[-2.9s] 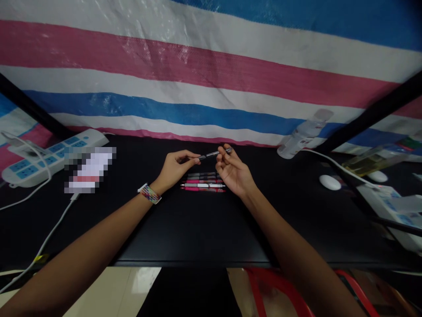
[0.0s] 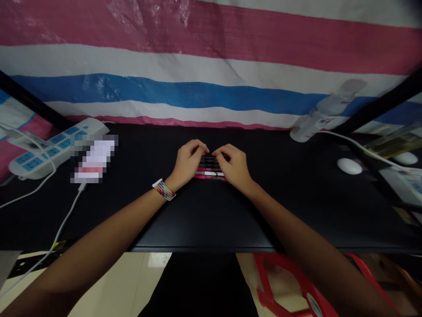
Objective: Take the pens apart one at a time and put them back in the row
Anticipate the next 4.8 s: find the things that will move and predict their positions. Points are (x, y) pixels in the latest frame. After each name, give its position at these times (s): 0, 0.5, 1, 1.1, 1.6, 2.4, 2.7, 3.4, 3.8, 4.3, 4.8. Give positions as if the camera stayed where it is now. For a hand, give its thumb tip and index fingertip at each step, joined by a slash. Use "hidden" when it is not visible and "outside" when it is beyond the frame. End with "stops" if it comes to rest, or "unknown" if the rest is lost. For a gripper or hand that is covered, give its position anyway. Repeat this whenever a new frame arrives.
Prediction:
red pen: (209, 178) (205, 178) (207, 185) (206, 183) (212, 151) (212, 141) (211, 143) (211, 139) (212, 139) (212, 138) (213, 135)
left hand: (204, 145)/(207, 153) (200, 143)/(202, 143) (200, 141)/(202, 143) (200, 141)/(202, 143) (211, 147)/(209, 154) (200, 137)/(198, 144) (200, 137)/(195, 147) (203, 138)/(199, 137) (201, 137)/(199, 137) (197, 134)/(193, 141) (193, 135)/(190, 130)
right hand: (217, 152)/(212, 157) (203, 177)/(208, 187) (200, 187)/(195, 183) (202, 183)/(196, 185) (214, 155)/(210, 148) (224, 141)/(224, 140) (221, 142)/(223, 141) (226, 138)/(227, 135) (228, 138)/(229, 135) (231, 137)/(231, 134) (237, 135)/(236, 134)

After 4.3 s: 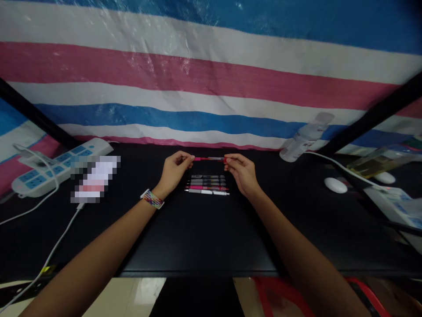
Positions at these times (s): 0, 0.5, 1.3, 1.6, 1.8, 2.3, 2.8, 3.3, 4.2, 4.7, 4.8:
left hand: (195, 156)/(192, 161) (192, 156)/(189, 151) (190, 152)/(191, 157) (190, 152)/(190, 157) (189, 151)/(189, 157) (189, 152)/(190, 157) (200, 163)/(197, 159) (198, 161)/(198, 152) (201, 163)/(203, 161) (200, 161)/(200, 157) (200, 161)/(200, 158)
right hand: (225, 159)/(226, 156) (231, 157)/(230, 155) (234, 156)/(234, 154) (235, 156)/(235, 154) (238, 156)/(237, 154) (237, 155)/(237, 154) (225, 158)/(224, 158) (224, 159)/(223, 158) (224, 159)/(223, 159) (233, 155)/(219, 154) (231, 157)/(222, 154)

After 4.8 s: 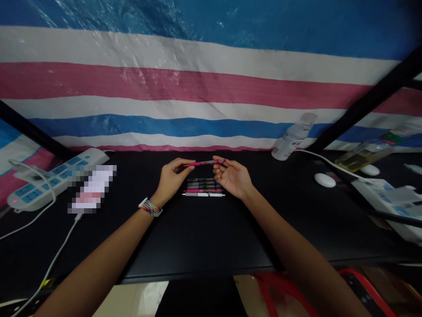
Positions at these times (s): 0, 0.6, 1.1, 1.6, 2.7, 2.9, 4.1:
red pen: (204, 164) (204, 164) (204, 164) (204, 164) (203, 164) (203, 164) (203, 177)
left hand: (195, 166)/(195, 163) (196, 167)/(196, 163) (196, 167)/(196, 163) (196, 167)/(196, 163) (196, 167)/(196, 164) (196, 167)/(196, 164) (192, 175)/(196, 177)
right hand: (225, 160)/(215, 158) (224, 159)/(217, 155) (223, 160)/(219, 156) (223, 161)/(219, 157) (222, 160)/(220, 157) (225, 157)/(217, 155) (213, 175)/(208, 177)

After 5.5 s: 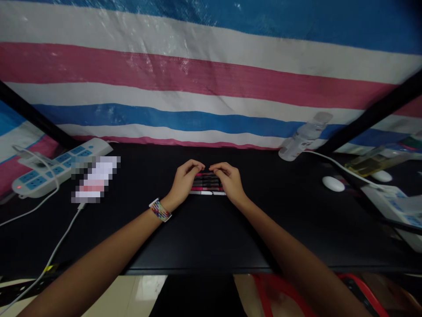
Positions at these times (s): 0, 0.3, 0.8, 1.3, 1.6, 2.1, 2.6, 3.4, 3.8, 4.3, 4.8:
white pen with gray grip: (208, 193) (208, 193) (208, 193) (205, 195) (204, 198) (204, 199) (203, 200) (211, 170) (209, 166) stops
left hand: (201, 166)/(204, 169) (201, 166)/(205, 169) (198, 165)/(201, 167) (194, 162)/(198, 165) (193, 163)/(198, 165) (194, 163)/(198, 164) (196, 164)/(199, 165) (206, 168)/(207, 170) (201, 165)/(202, 165) (201, 163)/(200, 163) (202, 165)/(200, 157)
right hand: (214, 169)/(209, 170) (213, 171)/(208, 172) (210, 175)/(206, 181) (201, 191)/(201, 197) (199, 196)/(200, 199) (202, 200)/(202, 201) (202, 201)/(203, 202) (215, 169)/(214, 171) (221, 161)/(221, 162) stops

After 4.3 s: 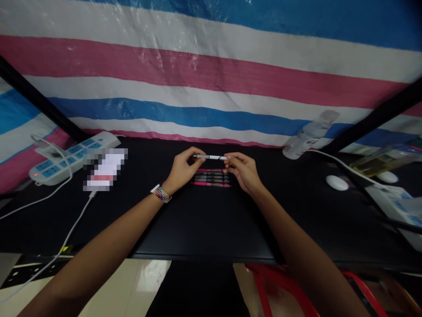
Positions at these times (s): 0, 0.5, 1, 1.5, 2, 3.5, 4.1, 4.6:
left hand: (206, 157)/(205, 157) (207, 158)/(205, 151) (204, 155)/(201, 157) (198, 152)/(198, 150) (195, 148)/(196, 153) (203, 152)/(199, 162) (204, 156)/(205, 151) (205, 159)/(206, 146)
right hand: (226, 155)/(225, 155) (227, 156)/(226, 155) (229, 155)/(228, 154) (236, 154)/(234, 152) (242, 153)/(240, 151) (226, 159)/(227, 156) stops

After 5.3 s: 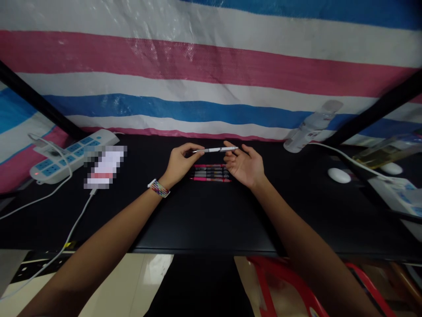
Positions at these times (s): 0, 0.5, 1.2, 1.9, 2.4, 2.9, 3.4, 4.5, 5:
white pen with gray grip: (215, 150) (214, 149) (216, 147) (216, 148) (216, 148) (214, 148) (212, 160) stops
left hand: (205, 151)/(205, 149) (204, 150)/(204, 147) (205, 151)/(205, 147) (205, 151)/(204, 148) (205, 151)/(204, 147) (203, 150)/(202, 147) (204, 160)/(206, 160) (205, 153)/(208, 155) (197, 148)/(201, 152)
right hand: (240, 142)/(225, 143) (234, 146)/(228, 144) (237, 143)/(230, 140) (237, 141)/(226, 141) (231, 147)/(230, 139) (227, 149)/(224, 138) (224, 161)/(218, 159) (218, 155)/(211, 156) (209, 170)/(207, 175)

